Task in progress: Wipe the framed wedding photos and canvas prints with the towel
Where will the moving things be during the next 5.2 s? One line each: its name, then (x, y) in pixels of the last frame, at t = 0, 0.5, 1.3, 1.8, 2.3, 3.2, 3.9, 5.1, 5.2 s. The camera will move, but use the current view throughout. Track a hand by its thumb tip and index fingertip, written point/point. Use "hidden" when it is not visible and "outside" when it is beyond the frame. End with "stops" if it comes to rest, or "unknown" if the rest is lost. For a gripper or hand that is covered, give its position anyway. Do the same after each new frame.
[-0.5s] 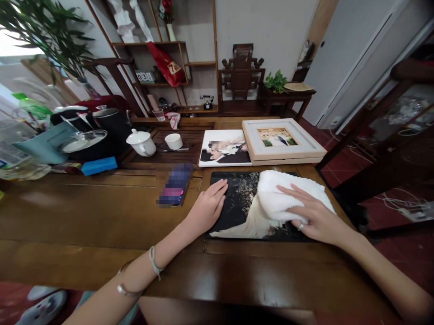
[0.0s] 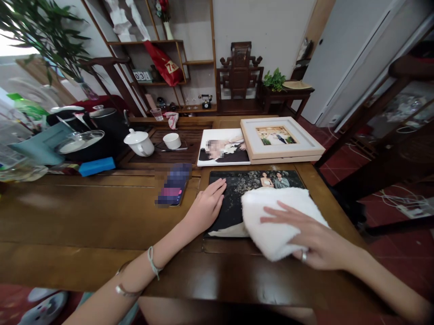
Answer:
white towel: (279, 218) (269, 195) (260, 222) (278, 193) (279, 181) (283, 181) (290, 181) (237, 177) (254, 178)
right hand: (290, 248)/(278, 250) (274, 222)/(253, 219) (257, 254)/(252, 254) (266, 217)/(253, 208) (283, 199)/(267, 194) (283, 202)/(267, 198) (283, 197)/(270, 188) (233, 171)/(218, 169) (250, 175)/(235, 171)

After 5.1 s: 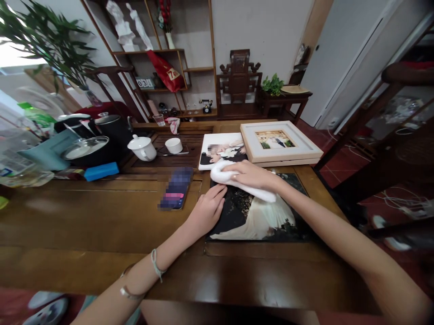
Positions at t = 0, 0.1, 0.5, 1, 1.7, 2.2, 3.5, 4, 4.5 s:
white towel: (237, 181) (254, 182) (268, 181) (262, 202) (262, 186) (257, 215) (273, 223) (289, 180) (248, 182)
left hand: (223, 199)/(230, 189) (223, 199)/(231, 189) (224, 199)/(231, 189) (223, 200)/(231, 188) (224, 199)/(231, 188) (222, 202)/(231, 189) (223, 199)/(231, 188) (224, 199)/(231, 188) (206, 182)/(209, 173)
right hand: (233, 175)/(219, 173) (250, 178)/(236, 175) (261, 197)/(246, 190) (255, 221)/(241, 212) (263, 202)/(248, 198) (264, 241)/(246, 242) (268, 242)/(251, 237) (285, 199)/(271, 191) (243, 198)/(228, 190)

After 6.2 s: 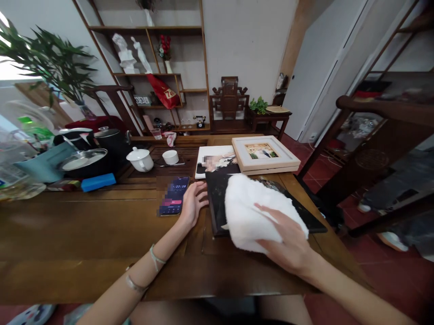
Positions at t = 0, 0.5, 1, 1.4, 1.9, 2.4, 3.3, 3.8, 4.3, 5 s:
white towel: (260, 213) (318, 228) (337, 195) (276, 203) (272, 200) (272, 199) (280, 191) (281, 186) (272, 187) (270, 192)
dark wedding photo print with white back and stand: (259, 204) (280, 191) (251, 217) (248, 217) (246, 211) stops
left hand: (198, 183)/(203, 184) (221, 195)/(223, 191) (212, 192)/(214, 194) (212, 193)/(214, 194) (221, 203)/(210, 190) (221, 203)/(210, 196) (219, 204)/(222, 192) (216, 203)/(216, 190) stops
right hand: (258, 235)/(253, 215) (309, 198)/(328, 187) (326, 222)/(327, 204) (272, 220)/(268, 221) (275, 210)/(268, 216) (274, 210)/(267, 217) (286, 204)/(280, 209) (292, 200)/(282, 201) (271, 201)/(261, 196) (274, 208)/(261, 205)

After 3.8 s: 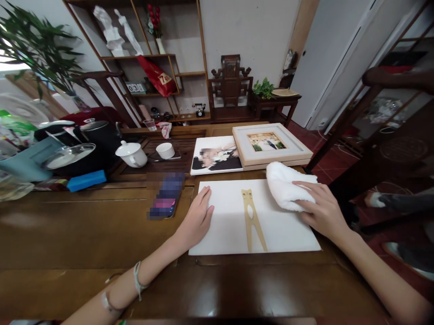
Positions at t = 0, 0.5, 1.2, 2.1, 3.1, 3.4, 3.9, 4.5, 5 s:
white towel: (290, 186) (279, 186) (277, 193) (277, 191) (282, 191) (283, 191) (280, 188) (270, 198) (256, 227)
right hand: (304, 203)/(292, 205) (278, 202)/(265, 197) (281, 213)/(266, 209) (284, 211)/(273, 209) unknown

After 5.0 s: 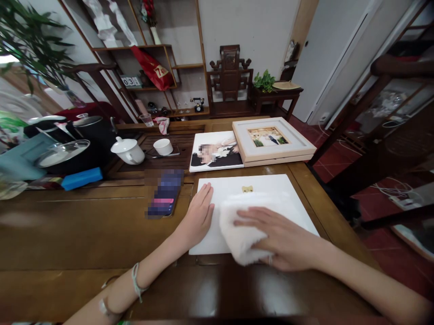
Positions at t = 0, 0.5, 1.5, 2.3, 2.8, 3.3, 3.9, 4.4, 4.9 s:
white towel: (258, 226) (248, 252) (245, 213) (222, 184) (292, 189) (249, 210) (245, 220) (242, 195) (248, 202)
right hand: (262, 257)/(247, 252) (238, 285)/(233, 279) (230, 248)/(223, 237) (218, 186)/(212, 187) (292, 195)/(281, 193) (250, 236)/(233, 236) (248, 251)/(229, 251) (240, 219)/(225, 212) (237, 236)/(224, 225)

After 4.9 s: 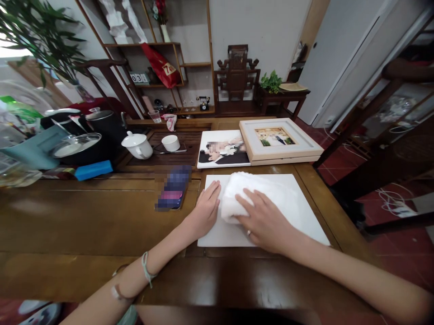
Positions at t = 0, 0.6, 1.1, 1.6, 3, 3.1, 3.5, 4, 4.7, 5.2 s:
white towel: (256, 199) (262, 189) (262, 202) (260, 219) (309, 233) (314, 244) (288, 186) (303, 225) (317, 248) (270, 185)
right hand: (244, 230)/(232, 219) (259, 210)/(245, 206) (268, 221)/(250, 219) (260, 239)/(243, 238) (314, 260)/(299, 257) (322, 271)/(305, 269) (278, 204)/(268, 199) (328, 256)/(303, 252) (348, 284)/(311, 278) (266, 189)/(256, 190)

